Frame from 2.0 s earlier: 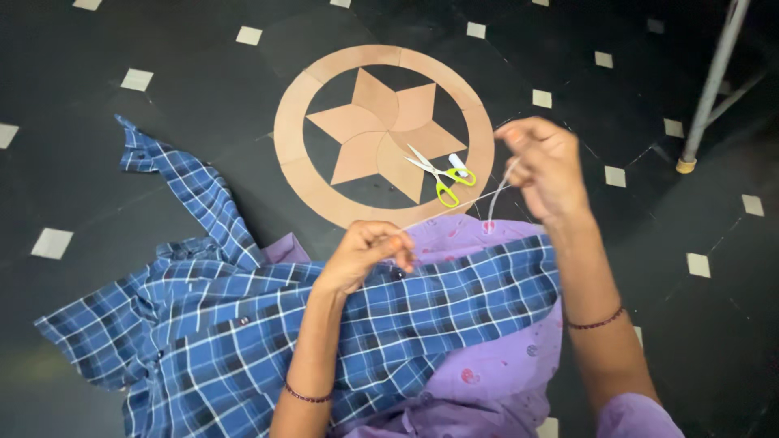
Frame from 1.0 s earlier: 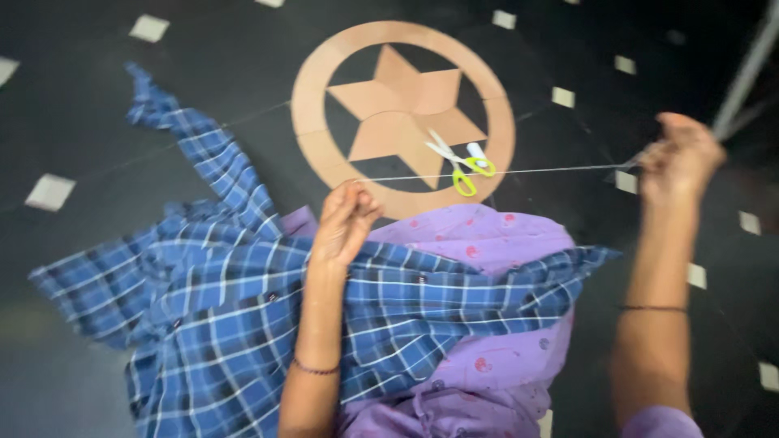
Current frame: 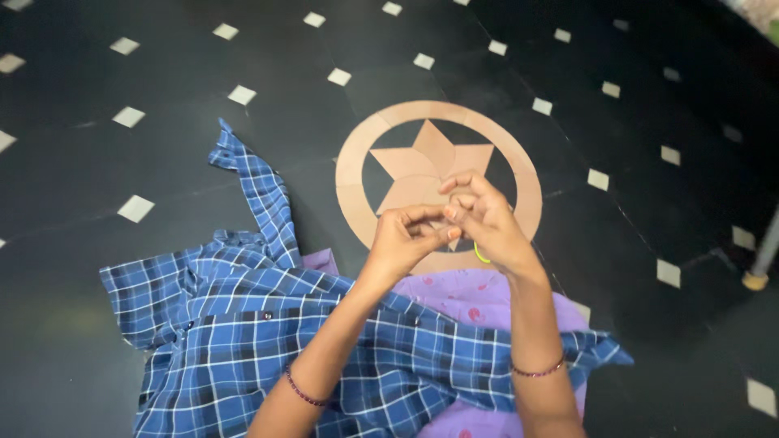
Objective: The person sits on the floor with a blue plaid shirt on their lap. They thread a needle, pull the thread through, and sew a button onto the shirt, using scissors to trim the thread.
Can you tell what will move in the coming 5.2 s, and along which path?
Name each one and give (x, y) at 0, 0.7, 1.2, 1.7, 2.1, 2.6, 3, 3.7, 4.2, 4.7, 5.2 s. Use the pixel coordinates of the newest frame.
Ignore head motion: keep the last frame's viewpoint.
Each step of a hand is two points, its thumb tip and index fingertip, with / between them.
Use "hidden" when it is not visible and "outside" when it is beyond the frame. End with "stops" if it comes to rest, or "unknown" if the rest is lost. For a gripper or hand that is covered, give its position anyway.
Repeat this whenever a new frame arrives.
white thread with needle: (448, 221) (513, 146) (495, 144) (504, 152) (530, 151) (544, 153) (541, 171) (540, 190) (558, 175) (572, 166) (547, 176)
left hand: (453, 230)/(452, 213) (479, 146)/(479, 156) (472, 130)/(484, 133) (505, 135)/(512, 120) (515, 153)/(523, 134) (533, 165)/(517, 157) (534, 193)/(512, 191) (530, 195)/(502, 182) (506, 187)/(492, 166) (508, 189)/(522, 169) (507, 220)/(514, 207)
right hand: (447, 208)/(444, 190) (533, 162)/(536, 145) (509, 165)/(511, 151) (506, 179)/(504, 167) (546, 164)/(539, 155) (563, 158)/(561, 145) (557, 168)/(554, 154) (557, 190)/(557, 179) (596, 174)/(598, 160) (616, 161)/(620, 149) (576, 159)/(574, 149)

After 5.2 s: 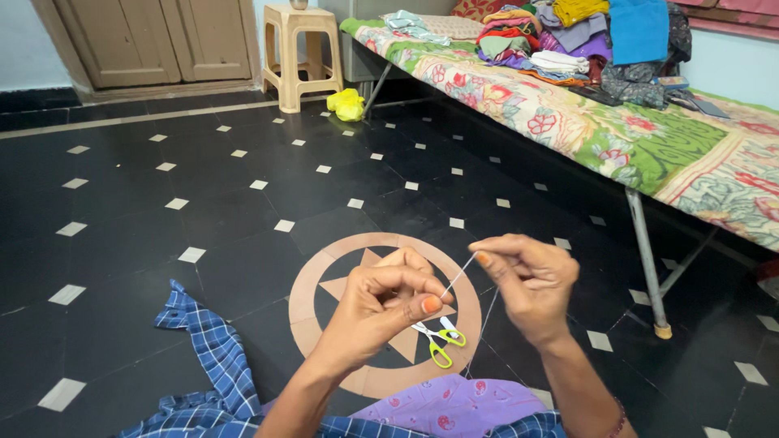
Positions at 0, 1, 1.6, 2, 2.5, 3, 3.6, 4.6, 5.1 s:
white thread with needle: (463, 270) (428, 281) (439, 295) (435, 303) (426, 303) (443, 291) (456, 282) (447, 278) (455, 277)
left hand: (441, 307)/(444, 297) (407, 280)/(412, 266) (432, 311)/(417, 302) (436, 322)/(416, 329) (426, 317)/(406, 316) (420, 314)/(400, 307) (418, 301)/(413, 285) (429, 306)/(439, 310) (425, 322)/(433, 319)
right hand: (480, 255)/(477, 249) (445, 291)/(439, 284) (454, 290)/(449, 280) (446, 296)/(438, 289) (441, 301)/(434, 293) (464, 281)/(458, 276) (479, 277)/(474, 271) (460, 262)/(456, 255) (475, 250)/(472, 243)

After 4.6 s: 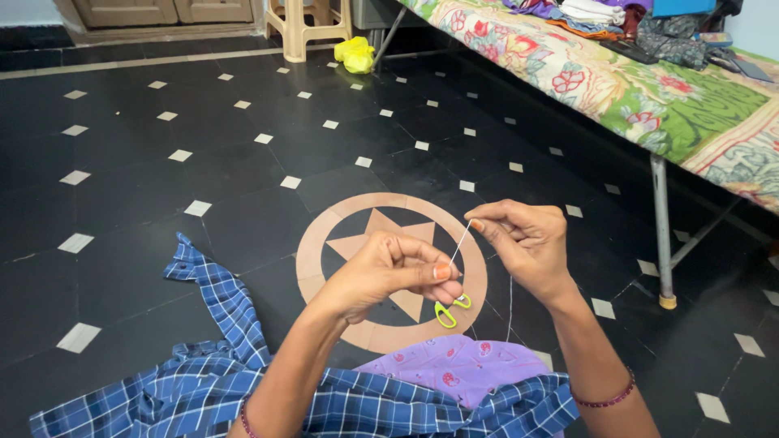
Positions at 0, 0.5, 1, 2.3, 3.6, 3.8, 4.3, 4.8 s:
white thread with needle: (461, 240) (470, 239) (471, 235) (415, 259) (455, 284) (457, 286) (451, 279) (450, 279)
left hand: (442, 268)/(452, 273) (437, 283)/(444, 281) (452, 247)/(466, 250) (412, 232)/(417, 232) (455, 298)/(443, 287) (456, 303)/(445, 291) (447, 297)/(430, 297) (428, 284)/(416, 268)
right hand: (476, 223)/(472, 216) (493, 212)/(490, 204) (480, 220)/(477, 211) (432, 279)/(423, 270) (478, 283)/(471, 277) (477, 281)/(471, 274) (465, 278)/(456, 271) (478, 275)/(471, 269)

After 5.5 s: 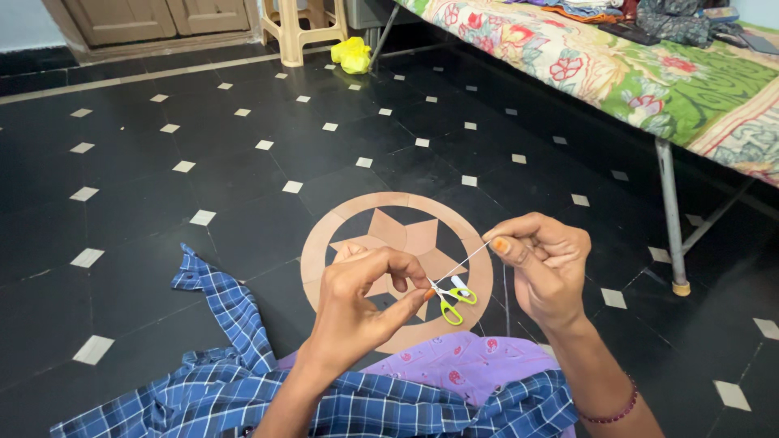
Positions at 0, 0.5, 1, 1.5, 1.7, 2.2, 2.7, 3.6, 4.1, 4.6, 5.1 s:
white thread with needle: (466, 258) (495, 254) (468, 250) (427, 253) (408, 268) (426, 279) (445, 282) (469, 282) (461, 267) (444, 250) (454, 255)
left hand: (428, 295)/(419, 281) (434, 288)/(436, 256) (445, 280)/(451, 275) (400, 260)/(405, 260) (388, 250)/(394, 250) (417, 272)/(415, 257) (443, 288)/(429, 280) (444, 295)/(435, 288) (424, 282)/(418, 271) (430, 260)/(435, 242) (436, 280)/(443, 282)
right hand: (502, 244)/(496, 234) (500, 239)/(494, 230) (493, 234)/(489, 226) (455, 261)/(450, 251) (434, 289)/(418, 277) (445, 295)/(436, 287) (468, 296)/(460, 288) (491, 279)/(482, 268) (496, 264)/(489, 255) (460, 244)/(453, 240) (466, 239)/(462, 234)

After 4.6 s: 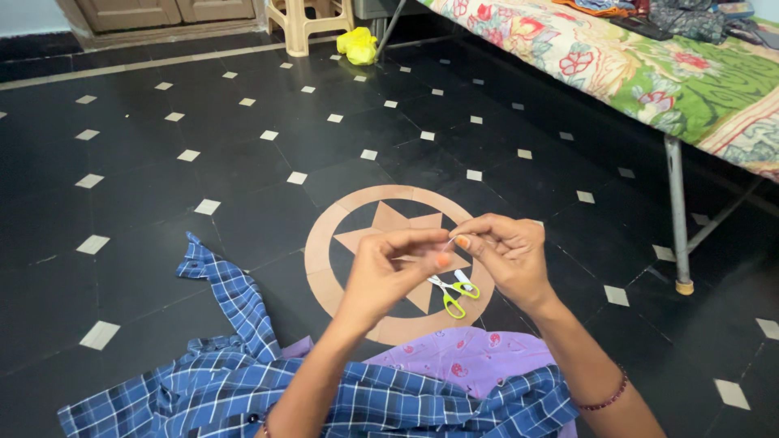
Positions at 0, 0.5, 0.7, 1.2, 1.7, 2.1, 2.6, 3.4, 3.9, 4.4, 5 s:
white thread with needle: (449, 243) (458, 249) (433, 251) (413, 258) (419, 248) (410, 268) (438, 255) (417, 256) (431, 258) (435, 254) (417, 258)
left hand: (435, 253)/(440, 235) (440, 273)/(447, 275) (428, 261)/(435, 266) (408, 234)/(412, 235) (409, 259)/(415, 270) (392, 234)/(405, 234) (422, 280)/(427, 277) (409, 254)/(413, 243) (401, 249)/(414, 244) (419, 274)/(424, 277) (405, 253)/(407, 245)
right hand: (464, 238)/(458, 233) (471, 233)/(467, 228) (447, 250)/(440, 244) (428, 271)/(422, 266) (446, 256)/(437, 247) (427, 270)/(416, 264) (454, 242)/(446, 234) (434, 268)/(425, 260) (449, 251)/(441, 246) (452, 248)/(444, 241) (435, 271)/(425, 262)

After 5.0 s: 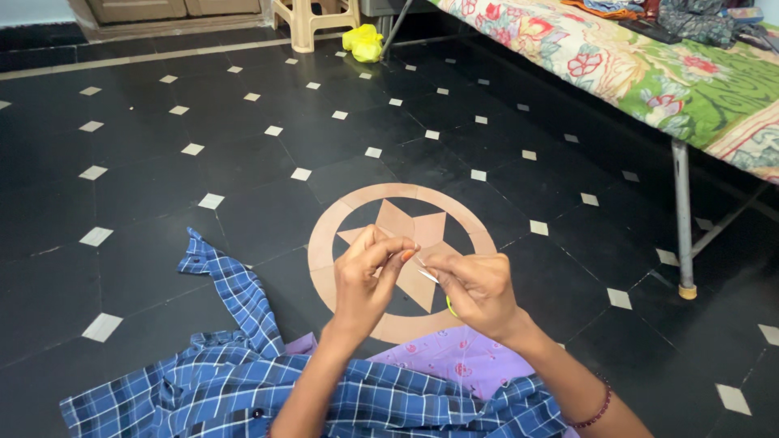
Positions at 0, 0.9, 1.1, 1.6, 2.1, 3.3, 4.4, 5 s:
white thread with needle: (420, 257) (417, 264) (416, 260) (425, 264) (430, 274) (421, 272) (445, 253) (451, 252)
left hand: (408, 251)/(410, 244) (404, 262)/(410, 255) (403, 262)/(408, 249) (417, 272)/(415, 264) (429, 285)/(419, 279) (412, 284)/(390, 256) (418, 273)/(412, 267) (420, 278)/(417, 274)
right hand: (438, 270)/(428, 261) (432, 275)/(421, 268) (431, 278)/(421, 270) (438, 273)/(430, 269) (442, 271)/(433, 268) (434, 271)/(426, 267) (473, 245)/(466, 236) (479, 240)/(473, 231)

